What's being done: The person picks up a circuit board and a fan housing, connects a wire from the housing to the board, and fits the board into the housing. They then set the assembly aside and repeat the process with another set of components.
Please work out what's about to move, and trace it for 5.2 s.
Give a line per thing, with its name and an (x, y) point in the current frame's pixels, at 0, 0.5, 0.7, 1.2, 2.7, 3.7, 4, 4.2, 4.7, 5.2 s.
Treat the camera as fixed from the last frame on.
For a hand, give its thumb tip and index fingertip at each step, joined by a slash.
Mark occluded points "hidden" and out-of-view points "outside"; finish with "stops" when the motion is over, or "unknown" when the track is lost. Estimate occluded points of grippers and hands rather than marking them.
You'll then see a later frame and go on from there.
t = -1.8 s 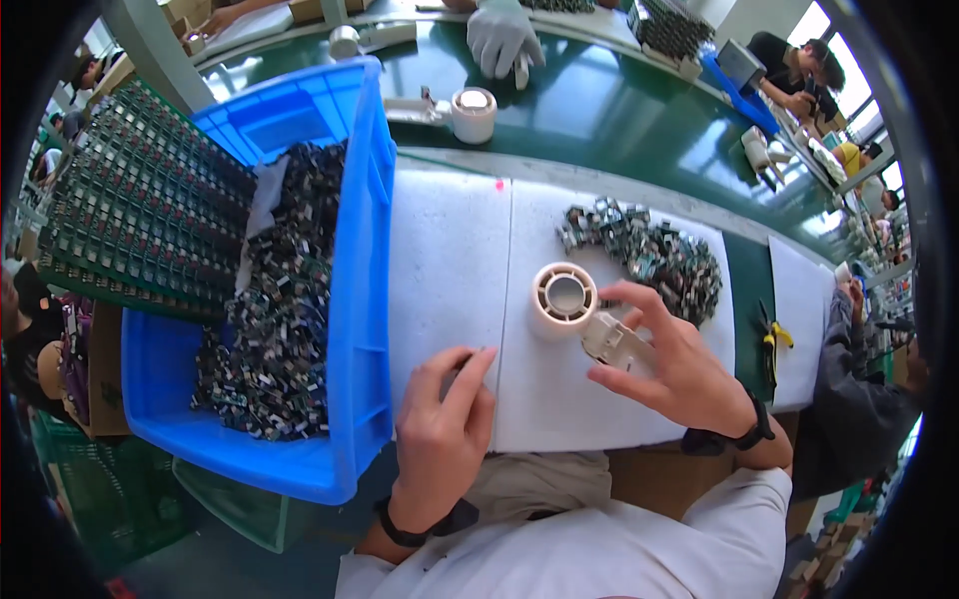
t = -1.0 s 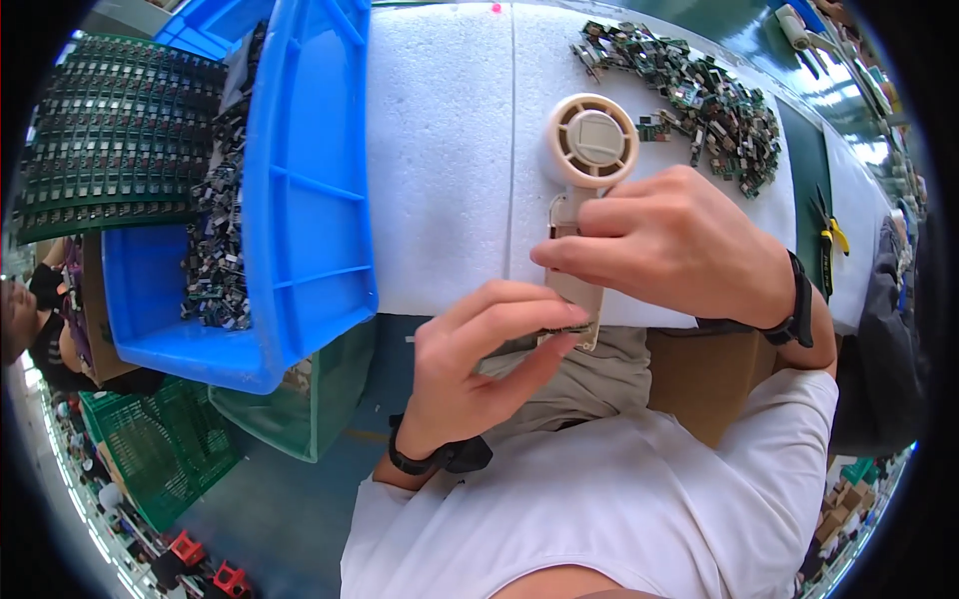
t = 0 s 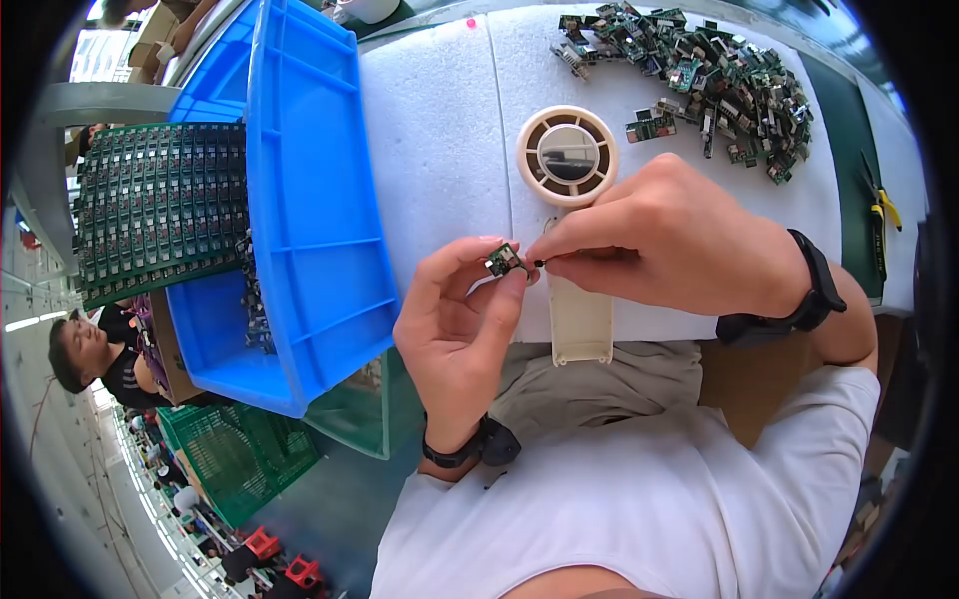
cream handheld fan housing: (574, 217) (571, 217) (574, 211) (586, 217) (608, 208) (573, 210) (576, 208) (578, 208) (573, 209) (569, 210)
small green circuit board: (505, 261) (507, 255) (516, 252) (531, 258) (573, 254) (524, 255) (534, 250) (536, 249) (539, 254) (544, 258)
left hand: (518, 283)/(486, 234) (511, 280)/(491, 229) (510, 272)/(501, 227) (525, 277)/(518, 228) (552, 285)/(563, 240) (516, 274)/(511, 222) (524, 276)/(523, 226) (526, 279)/(522, 227) (531, 274)/(524, 228) (530, 270)/(528, 237)
right hand: (573, 272)/(552, 258) (569, 270)/(555, 248) (567, 261)/(556, 239) (573, 257)/(559, 241) (597, 258)/(590, 241) (585, 259)/(550, 254) (572, 274)/(534, 265) (574, 286)/(550, 277) (578, 256)/(576, 240) (578, 258)/(580, 243)

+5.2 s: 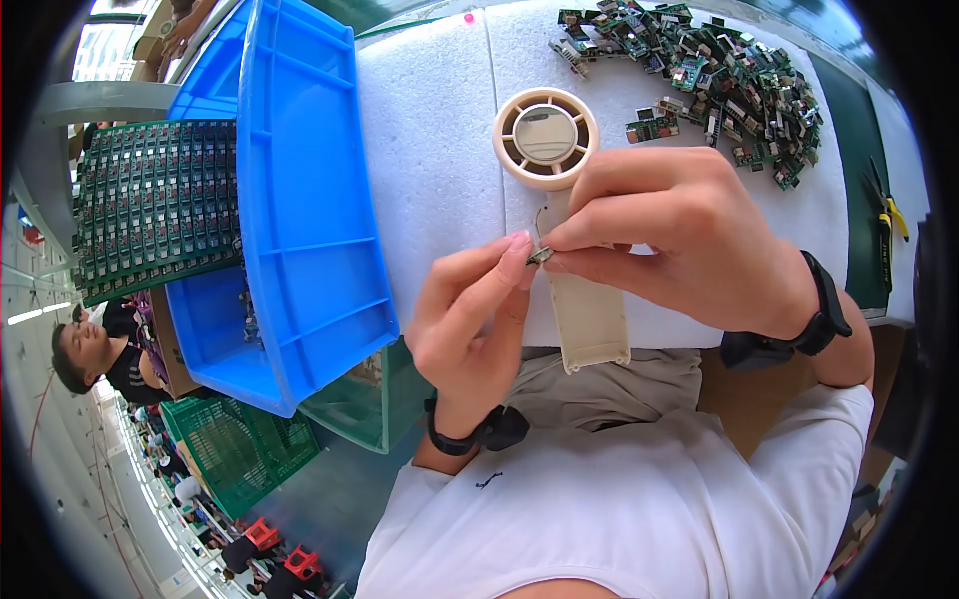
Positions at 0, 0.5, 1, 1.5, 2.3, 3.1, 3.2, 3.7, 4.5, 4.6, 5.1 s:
cream handheld fan housing: (566, 207) (566, 195) (554, 209) outside outside stops
small green circuit board: (538, 256) (533, 239) (501, 250) hidden hidden hidden hidden hidden hidden hidden hidden
small green circuit board: hidden hidden hidden outside outside (555, 91) (550, 143) hidden hidden hidden (589, 264)
left hand: (525, 269)/(521, 234) (522, 258)/(519, 222) (497, 271)/(476, 238) (507, 248)/(488, 223) (520, 252)/(508, 222) (528, 257)/(523, 229) (540, 262)/(494, 213) (557, 290)/(540, 262) (611, 279)/(611, 229) (611, 275)/(612, 231) (596, 275)/(589, 254)
right hand: (572, 257)/(574, 242) (558, 247)/(553, 234) (538, 187)/(472, 129) outside outside outside (570, 169)/(556, 130) (558, 292)/(559, 262) outside outside outside

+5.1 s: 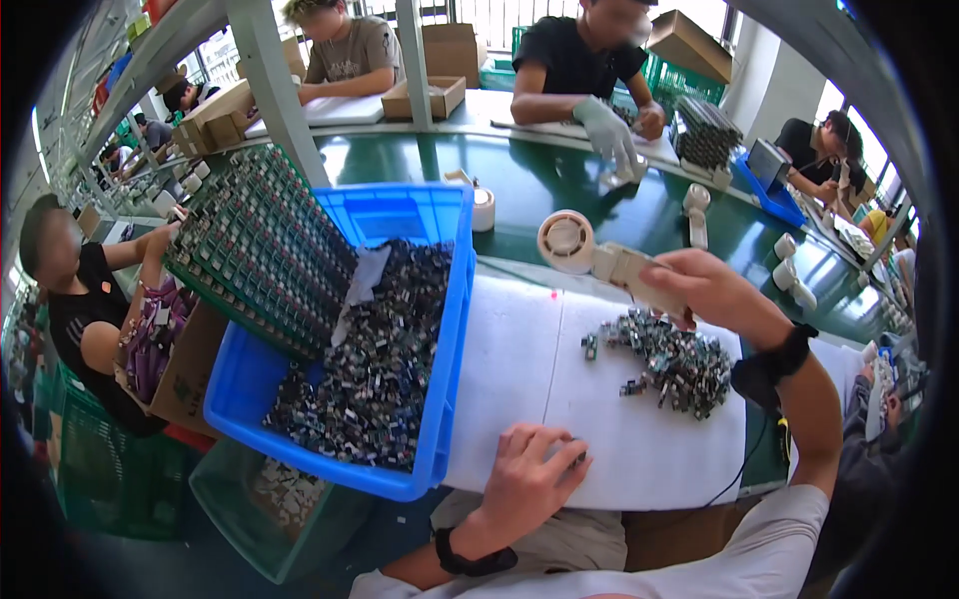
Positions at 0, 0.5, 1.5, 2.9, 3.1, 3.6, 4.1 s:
cream handheld fan housing: (607, 262) (560, 424) (550, 430) (562, 430) stops
small green circuit board: (577, 457) (509, 445) (516, 445) (542, 451) (540, 447) stops
left hand: (577, 465)/(577, 451) (508, 456)/(502, 427) (510, 456)/(506, 426) (524, 467)/(536, 439) (525, 463)/(534, 434) stops
right hand: (650, 275)/(648, 295) (591, 494)/(599, 499) (551, 454)/(547, 447) (563, 448)/(562, 439) stops

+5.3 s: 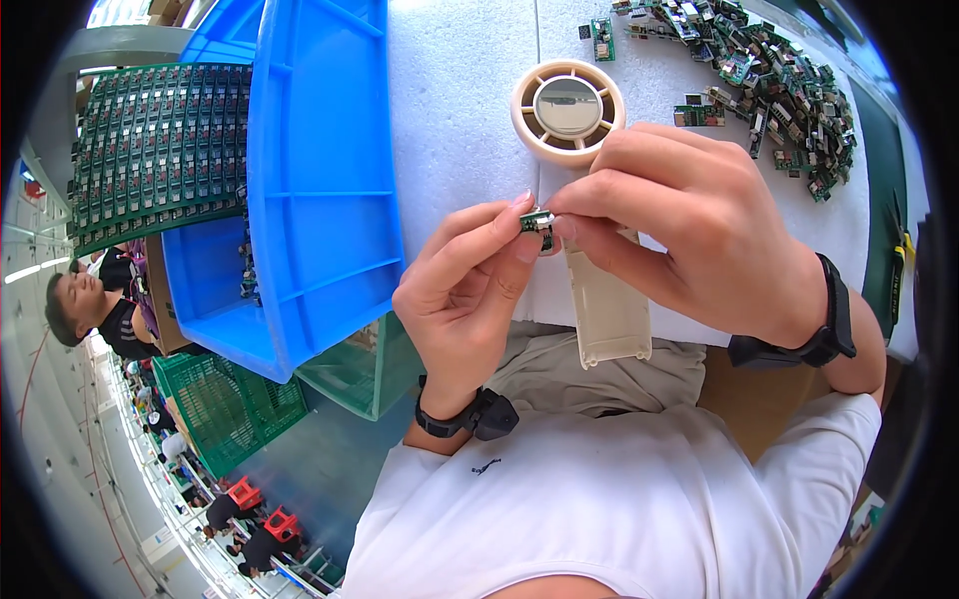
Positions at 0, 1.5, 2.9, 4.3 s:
cream handheld fan housing: (587, 187) (596, 73) outside outside
cream handheld fan housing: hidden hidden (702, 162) (632, 175)
small green circuit board: (538, 225) (525, 92) hidden hidden
small green circuit board: (698, 112) (698, 112) (530, 211) (553, 211)
left hand: (531, 249)/(521, 203) (563, 242)/(507, 166) (525, 232)/(517, 184) (539, 236)/(525, 179)
right hand: (585, 224)/(580, 208) (593, 29)/outside (723, 164)/(651, 65) (601, 222)/(603, 202)

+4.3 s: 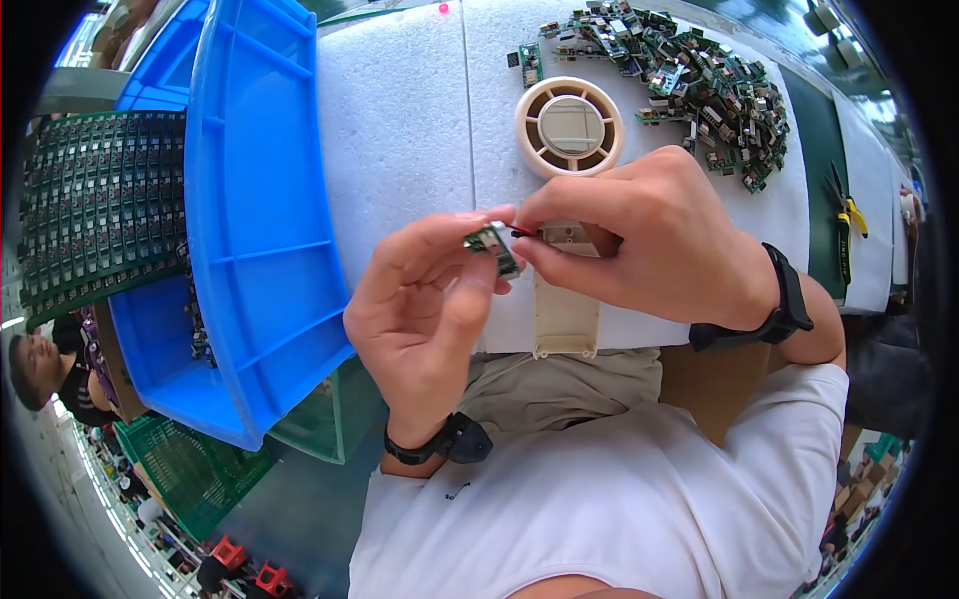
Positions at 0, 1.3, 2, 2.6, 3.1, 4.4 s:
cream handheld fan housing: (568, 202) (644, 171) (638, 144) (568, 199) (592, 196) (603, 169)
small green circuit board: (493, 247) (536, 226) (499, 214) (517, 213) (548, 219) (552, 219)
left hand: (482, 271)/(462, 217) (512, 246)/(512, 203) (488, 242)/(473, 190) (514, 239)/(508, 189) (527, 245)/(534, 191) (531, 248)/(534, 203)
right hand: (541, 248)/(540, 228) (575, 237)/(564, 217) (549, 240)/(521, 206) (572, 235)/(545, 214) (605, 298)/(594, 291) (576, 235)/(567, 217)

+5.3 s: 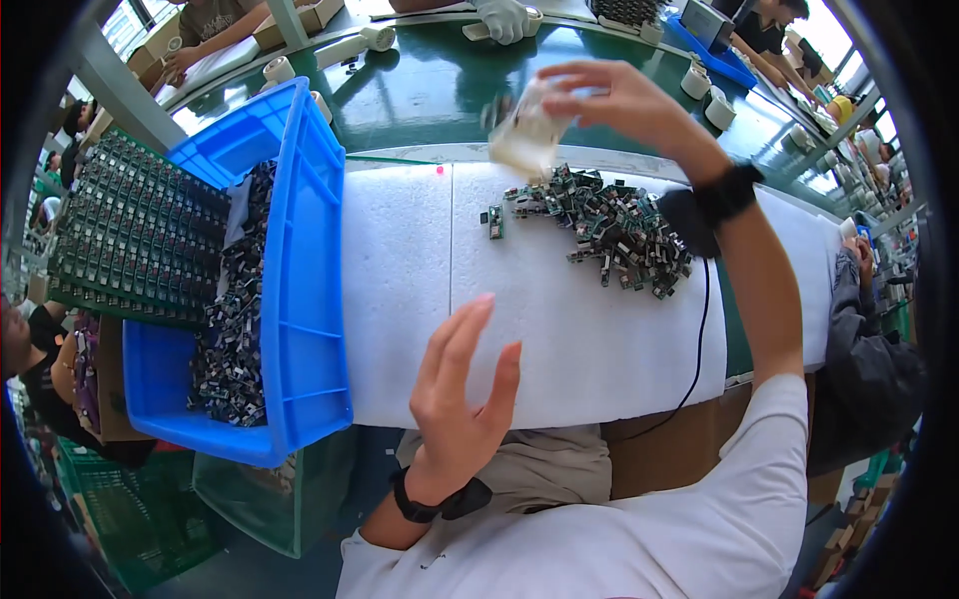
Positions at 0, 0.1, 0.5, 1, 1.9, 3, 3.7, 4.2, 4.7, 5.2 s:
cream handheld fan housing: (532, 123) (568, 83) (467, 91) stops
cream handheld fan housing: (719, 109) (719, 109) (719, 109) (719, 109) (693, 100) (493, 344) (516, 306) (592, 281) (581, 288) (578, 276)
small green circuit board: (496, 111) (543, 65) hidden hidden hidden hidden hidden hidden hidden hidden
small green circuit board: (493, 222) (493, 222) (493, 222) (504, 299) (536, 362) (550, 448) (519, 441) (409, 344) (429, 327) (407, 328)
left hand: (502, 341)/(483, 302) (516, 345)/(513, 313) (512, 352)/(520, 331) (497, 348)/(487, 322) (530, 372)/(529, 355) (553, 442)/(544, 433) (534, 437)/(524, 424) (412, 348)/(379, 310) (430, 335)/(417, 305) (407, 334)/(393, 310)
right hand: (550, 110)/(537, 83) (575, 71)/(587, 62) (540, 167)/(529, 129) (522, 324)/(475, 287) (688, 93)/(714, 67) (540, 265)/(533, 269) (489, 373)/(477, 363) (492, 347)/(491, 342) (466, 344)/(465, 334) (452, 336)/(462, 328)

